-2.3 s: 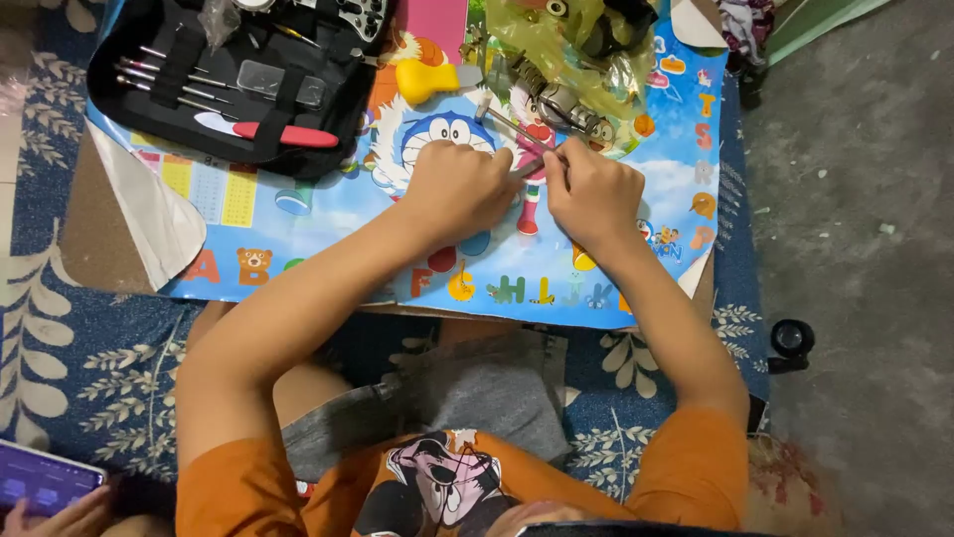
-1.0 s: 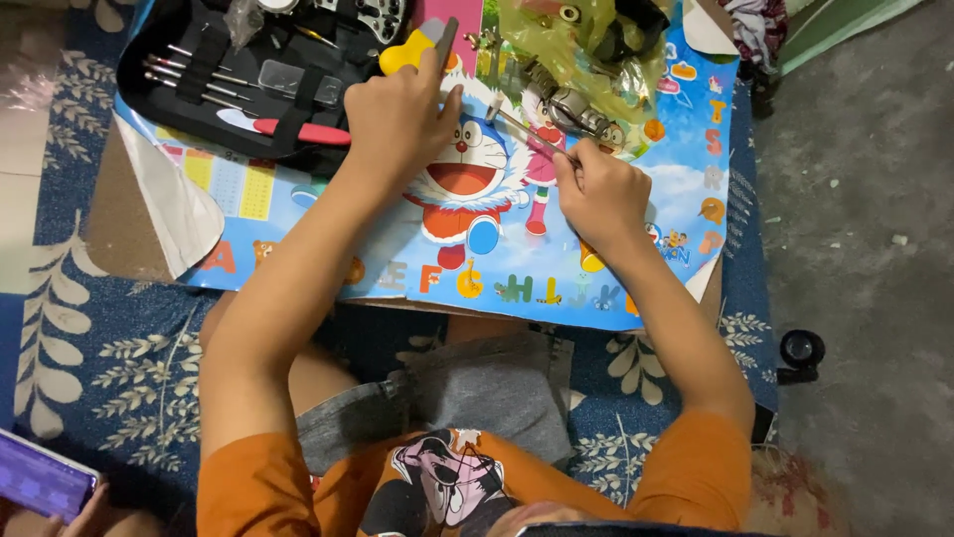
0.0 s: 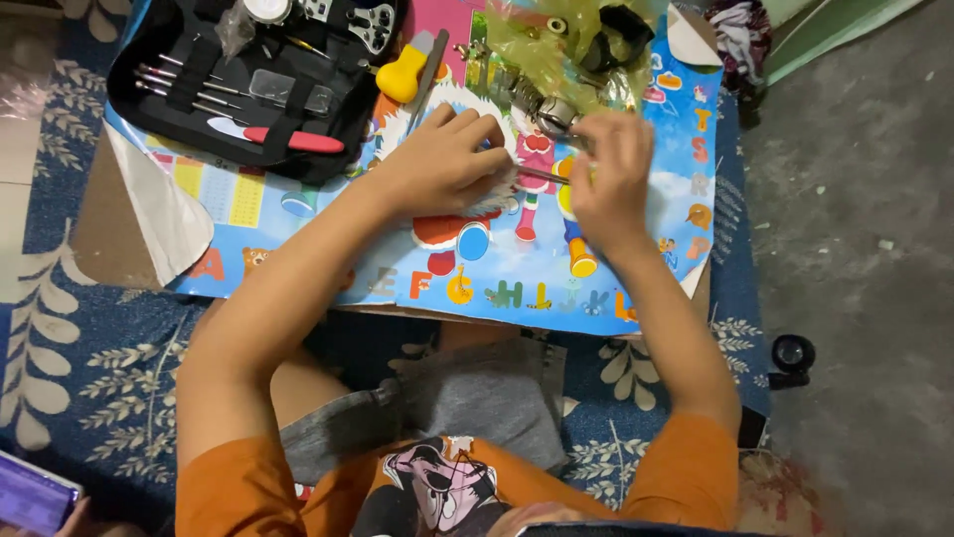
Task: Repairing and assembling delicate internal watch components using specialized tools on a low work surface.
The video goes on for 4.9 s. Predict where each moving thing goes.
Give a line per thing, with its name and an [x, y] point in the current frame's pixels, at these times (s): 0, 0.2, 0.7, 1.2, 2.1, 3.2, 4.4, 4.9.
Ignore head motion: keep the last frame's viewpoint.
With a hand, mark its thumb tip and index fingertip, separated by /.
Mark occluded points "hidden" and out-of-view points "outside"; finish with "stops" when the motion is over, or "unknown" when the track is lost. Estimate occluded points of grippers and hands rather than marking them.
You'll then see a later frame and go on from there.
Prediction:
yellow plastic bag: [569, 54] [576, 59] [586, 93] [573, 101] [572, 107] [566, 93] stops
black strap watch: [617, 39] [617, 39] [607, 80] [630, 82] stops
left hand: [500, 173]/[496, 170] [498, 168]/[502, 162] [507, 195]/[563, 166] [510, 180]/[548, 150] [500, 178]/[546, 155] [511, 185]/[550, 175] [511, 155]/[550, 100] [536, 177]/[542, 110]
right hand: [581, 149]/[568, 131] [589, 146]/[599, 99] [566, 166]/[559, 161] [598, 154]/[625, 105] [579, 159]/[587, 143] [619, 160]/[646, 144] [628, 140]/[643, 135] [630, 146]/[641, 141]

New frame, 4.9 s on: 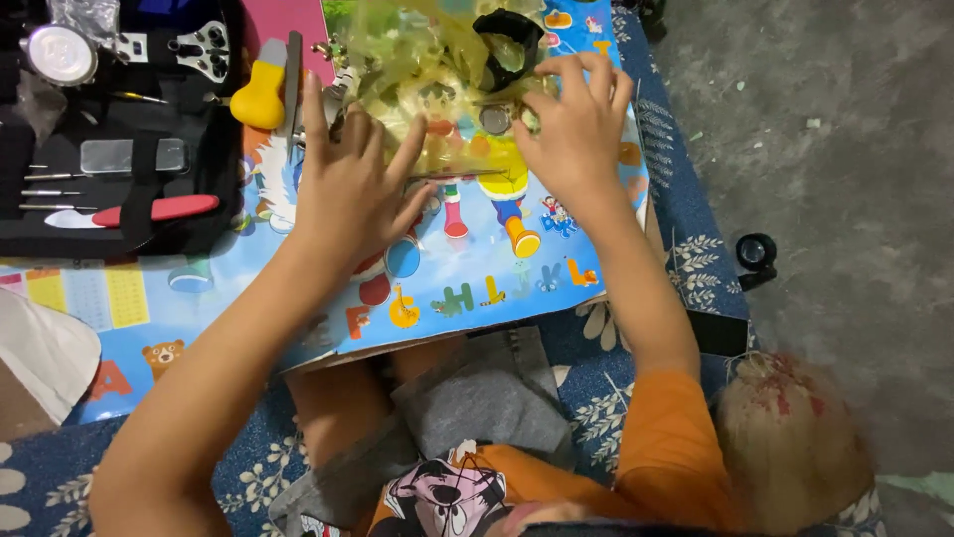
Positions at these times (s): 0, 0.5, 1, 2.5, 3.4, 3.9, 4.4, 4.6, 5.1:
gold watch case ring: hidden hidden [393, 149] [378, 128] [362, 133] [395, 171] [383, 170] [388, 164] [370, 153]
tiny gold watch part: hidden hidden hidden hidden [440, 72] [433, 157] [411, 163] [415, 162] hidden
left hand: [435, 177]/[415, 105] [439, 185]/[420, 168] [383, 145]/[380, 132] [372, 122]/[361, 120] [351, 123]/[340, 128] [387, 170]/[376, 167] [361, 144]/[381, 147] [371, 144]/[379, 144] [394, 169]/[365, 135]
right hand: [523, 113]/[533, 105] [465, 143]/[446, 143] [447, 136]/[420, 125] [405, 56]/[407, 41] [446, 82]/[442, 82] [439, 164]/[446, 145] [434, 156]/[432, 147] [437, 149]/[442, 144] [433, 155]/[426, 145]

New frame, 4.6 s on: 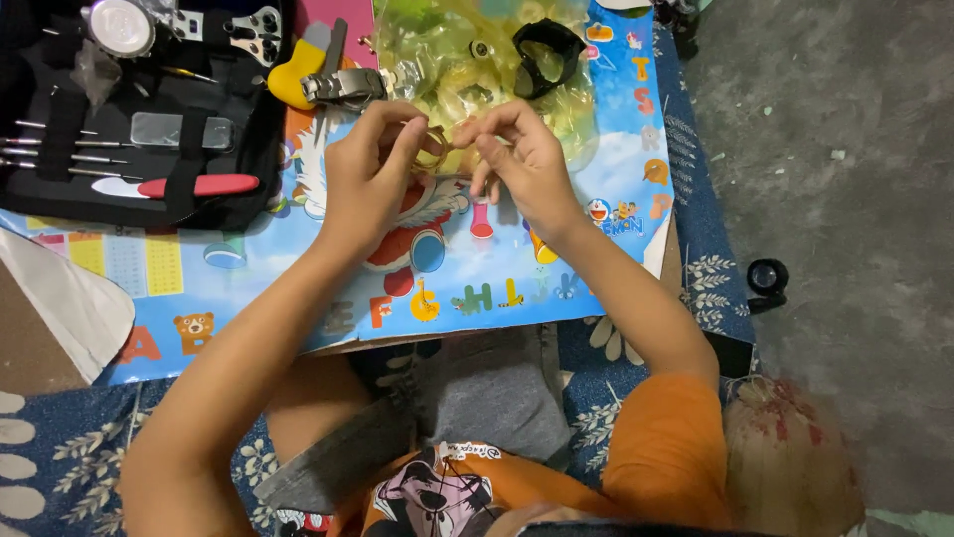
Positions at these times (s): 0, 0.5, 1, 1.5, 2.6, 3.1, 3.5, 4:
gold watch case ring: [432, 143] [414, 130] [425, 123] [442, 130] [387, 126] [386, 133] [416, 147] [433, 162]
tiny gold watch part: [456, 145] hidden hidden hidden [459, 176] [457, 165] [456, 156] [463, 160]
left hand: [418, 121]/[425, 122] [435, 149]/[410, 112] [417, 142]/[410, 109] [435, 162]/[437, 113] [405, 127]/[403, 114] [409, 128]/[399, 119] [434, 159]/[447, 127] [454, 176]/[450, 158]
right hand: [481, 133]/[485, 129] [476, 139]/[468, 128] [481, 139]/[483, 127] [480, 138]/[474, 137] [456, 192]/[457, 167] [462, 168]/[462, 165] [465, 159]/[455, 153] [467, 158]/[462, 153]

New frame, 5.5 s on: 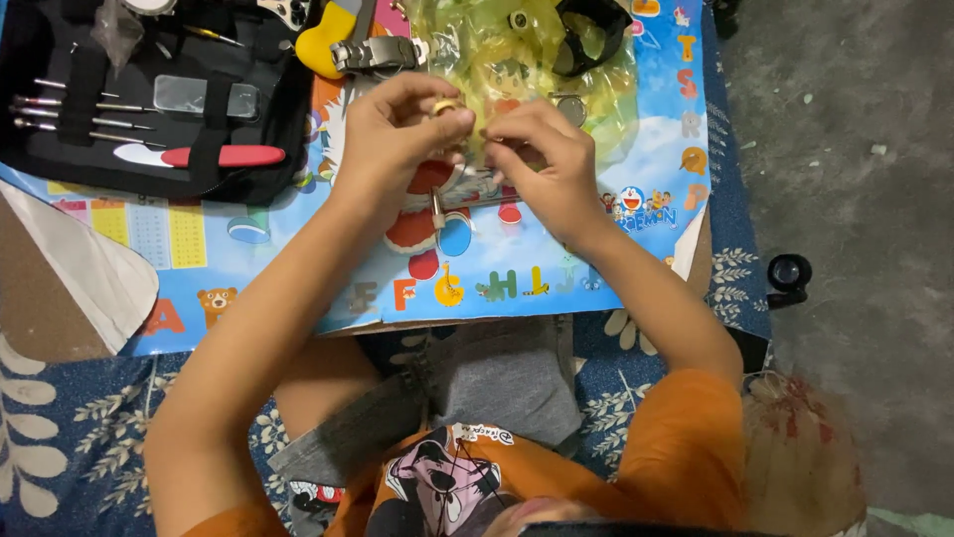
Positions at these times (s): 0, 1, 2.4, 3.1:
gold watch case ring: [446, 110] [432, 118] [456, 138] [457, 135]
left hand: [462, 123]/[455, 96] [422, 116]/[445, 104] [470, 158]/[470, 126] [467, 156]/[460, 128]

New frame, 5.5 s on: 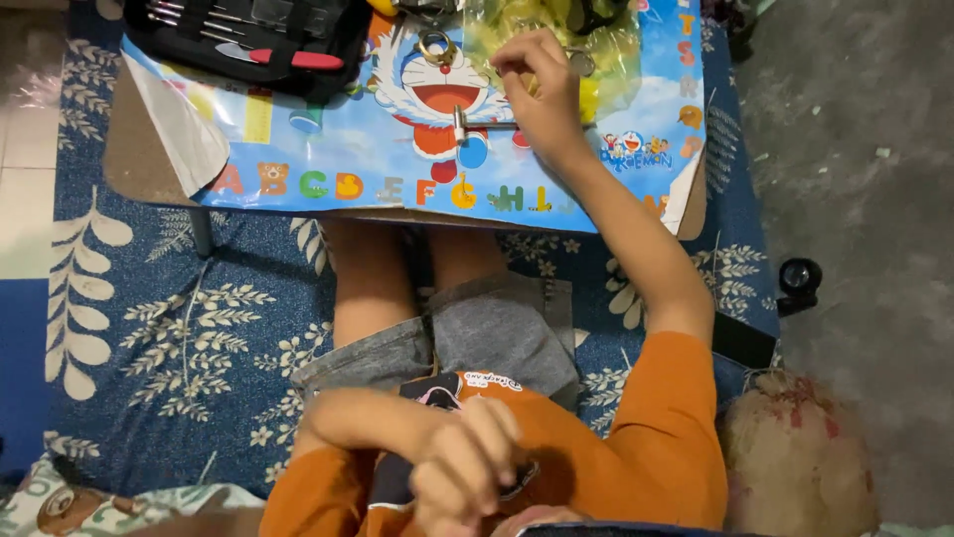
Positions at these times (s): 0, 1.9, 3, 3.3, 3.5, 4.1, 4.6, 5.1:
right hand: [503, 73]/[492, 67] [498, 37]/[486, 27] outside [512, 45]/[509, 45] [516, 46]/[512, 45] [538, 59]/[530, 59] [511, 84]/[506, 80] [511, 79]/[504, 78]

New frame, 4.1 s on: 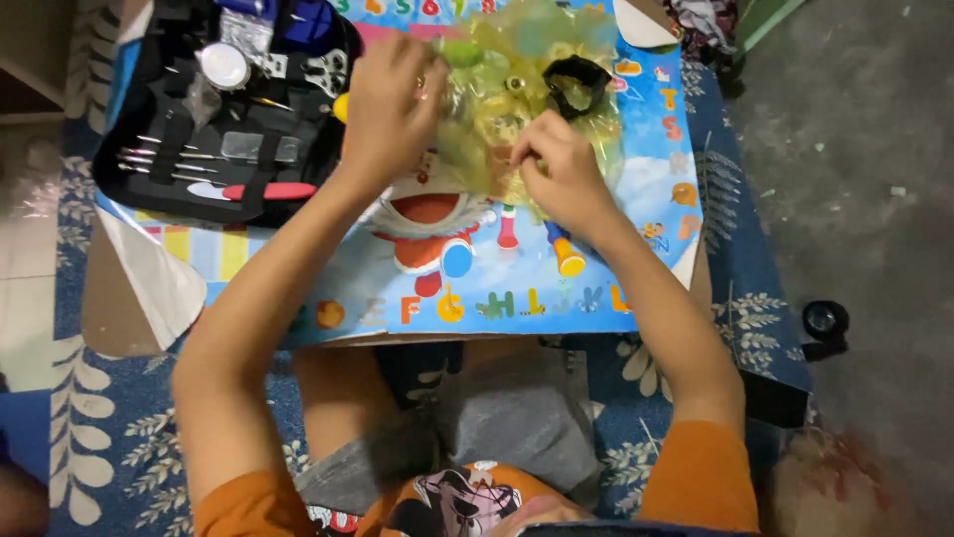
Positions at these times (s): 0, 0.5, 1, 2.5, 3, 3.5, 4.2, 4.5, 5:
left hand: [445, 78]/[440, 73] [408, 75]/[415, 60] [434, 87]/[403, 71] [485, 168]/[490, 157] [485, 161]/[487, 148] [495, 163]/[499, 153] [501, 168]/[497, 167] [494, 167]/[493, 163] [497, 176]/[494, 175]
right hand: [526, 162]/[517, 165] [500, 194]/[495, 194] [500, 189]/[492, 192] [520, 166]/[513, 161] [516, 171]/[516, 164] [511, 169]/[509, 165] [514, 168]/[511, 166] [515, 171]/[514, 172] [516, 179]/[511, 180]

